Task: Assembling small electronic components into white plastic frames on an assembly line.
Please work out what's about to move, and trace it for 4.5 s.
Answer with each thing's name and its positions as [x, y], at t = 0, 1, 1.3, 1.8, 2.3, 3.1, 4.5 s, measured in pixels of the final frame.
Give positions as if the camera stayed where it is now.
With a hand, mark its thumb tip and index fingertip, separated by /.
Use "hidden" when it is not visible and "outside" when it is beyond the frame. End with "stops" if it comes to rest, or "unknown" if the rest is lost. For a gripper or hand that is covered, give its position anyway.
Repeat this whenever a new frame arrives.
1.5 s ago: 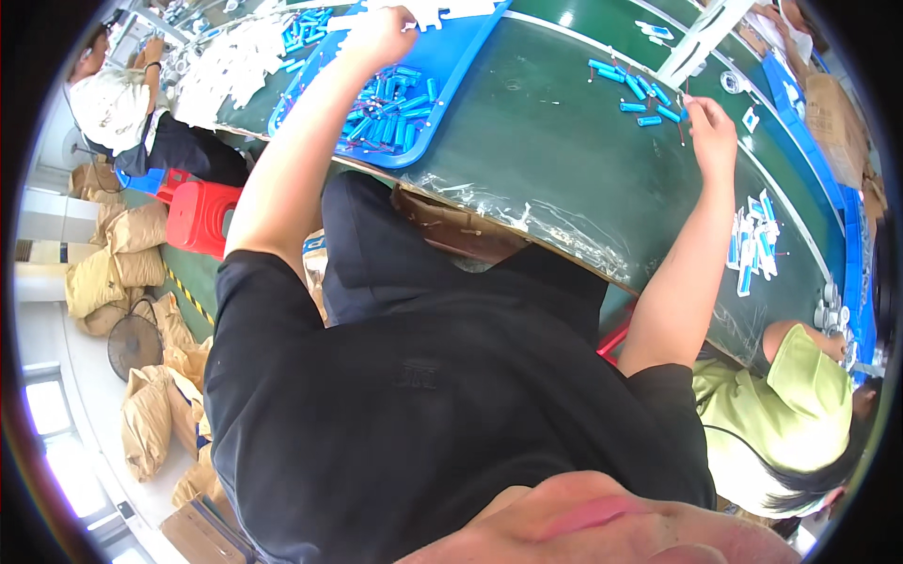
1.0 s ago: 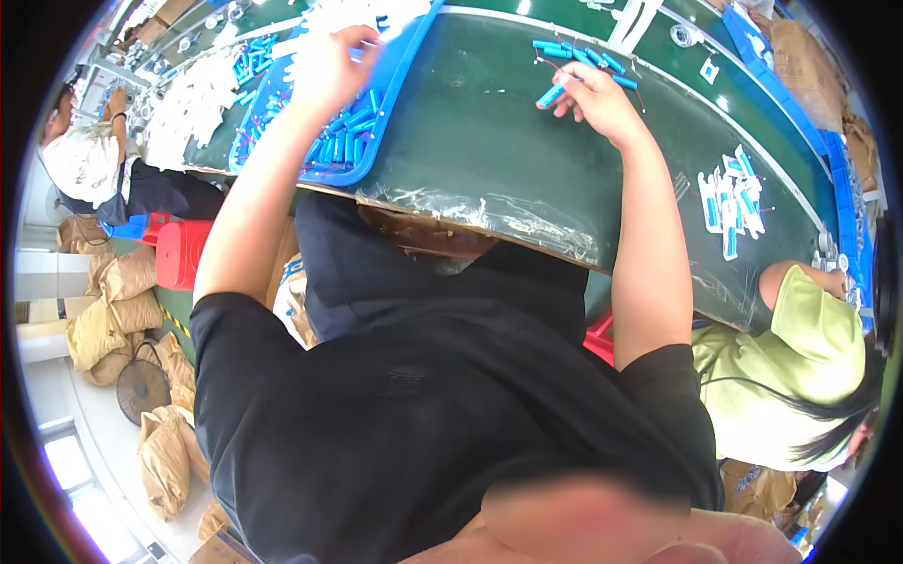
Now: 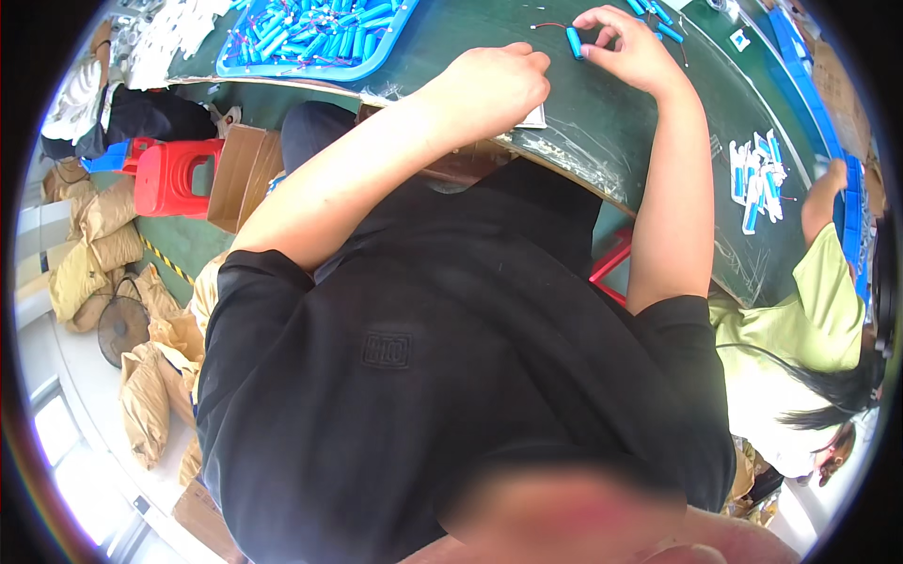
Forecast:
blue battery with wire: [574, 42] [573, 41] [528, 59] [522, 77] [741, 72] [767, 142] [767, 142]
white plastic frame: [533, 107] [524, 82] [524, 82] [517, 74] [740, 69] [767, 142] [767, 142]
blue battery with wire: [649, 32] [649, 32] [649, 32] [649, 32] [649, 32] [655, 25] [557, 30]
white plastic frame: hidden hidden hidden hidden hidden outside [508, 58]
left hand: [515, 93]/[519, 89] [522, 55]/[519, 47] [491, 89]/[499, 93] [469, 123]/[467, 109] [482, 145]/[484, 134] outside [487, 78]/[500, 68]
right hand: [589, 52]/[584, 32] [580, 56]/[573, 35] [545, 78]/[534, 55] [541, 102]/[529, 81] [718, 69]/[736, 67] [663, 19]/[664, 24] [557, 52]/outside

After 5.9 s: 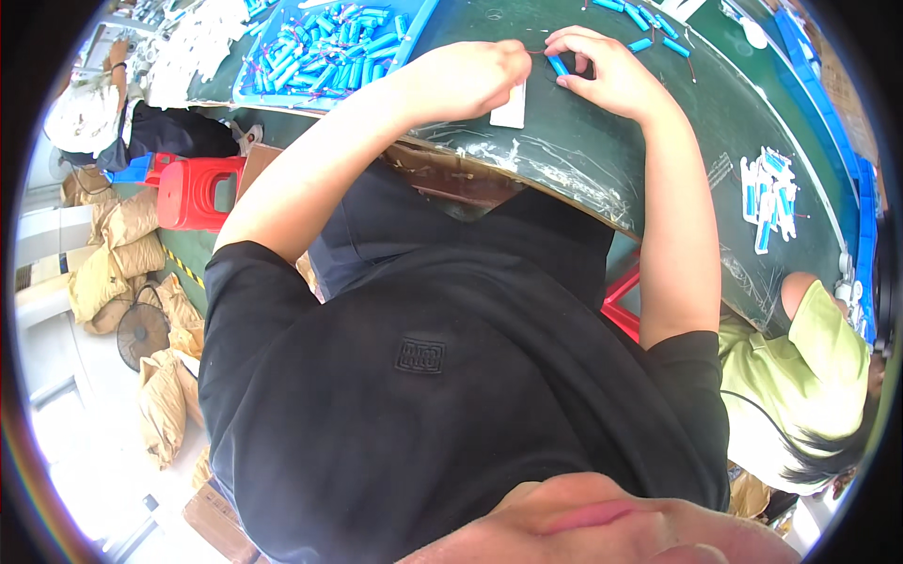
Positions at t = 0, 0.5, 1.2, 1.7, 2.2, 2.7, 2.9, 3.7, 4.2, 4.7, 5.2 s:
blue battery with wire: [557, 65] [558, 66] [519, 97] [641, 36] [760, 131] stops
white plastic frame: [511, 99] [510, 90] [513, 97] [634, 33] [762, 134] stops
blue battery with wire: [641, 45] [641, 45] [641, 45] [641, 45] [641, 45] [620, 37] [594, 48] [594, 42] [599, 52] [563, 31] [535, 50]
white plastic frame: hidden hidden hidden hidden hidden hidden hidden outside outside [522, 84] [527, 94]
left hand: [501, 87]/[510, 77] [507, 76]/[509, 67] [447, 196]/[450, 193] [471, 143]/[470, 125] [506, 179]/[499, 179] outside outside outside outside [523, 97]/[515, 74] [507, 105]/[511, 103]
right hand: [561, 80]/[550, 54] [559, 84]/[551, 61] [537, 118]/[522, 95] [629, 56]/[640, 32] [684, 56]/[682, 34] [626, 49]/[611, 33] [605, 53]/[586, 35] [579, 54]/[573, 43] [578, 62]/[583, 47] [585, 57]/[586, 35] [570, 98]/[584, 74]

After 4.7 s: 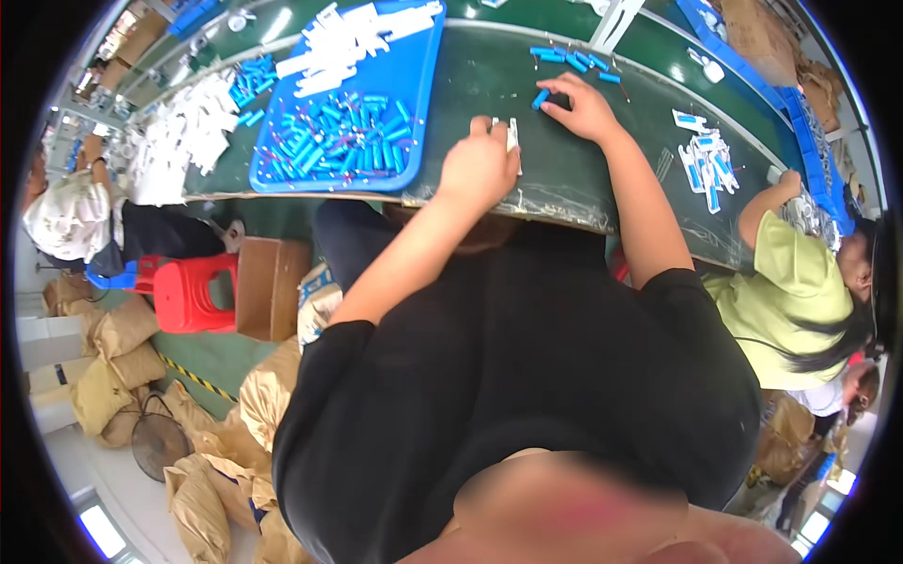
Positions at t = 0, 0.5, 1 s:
blue battery with wire: [540, 99] [550, 132] [538, 139]
left hand: [513, 153]/[502, 135] [501, 162]/[503, 159] [501, 157]/[505, 146]
right hand: [546, 107]/[543, 89] [548, 145]/[553, 124] [536, 153]/[542, 131]

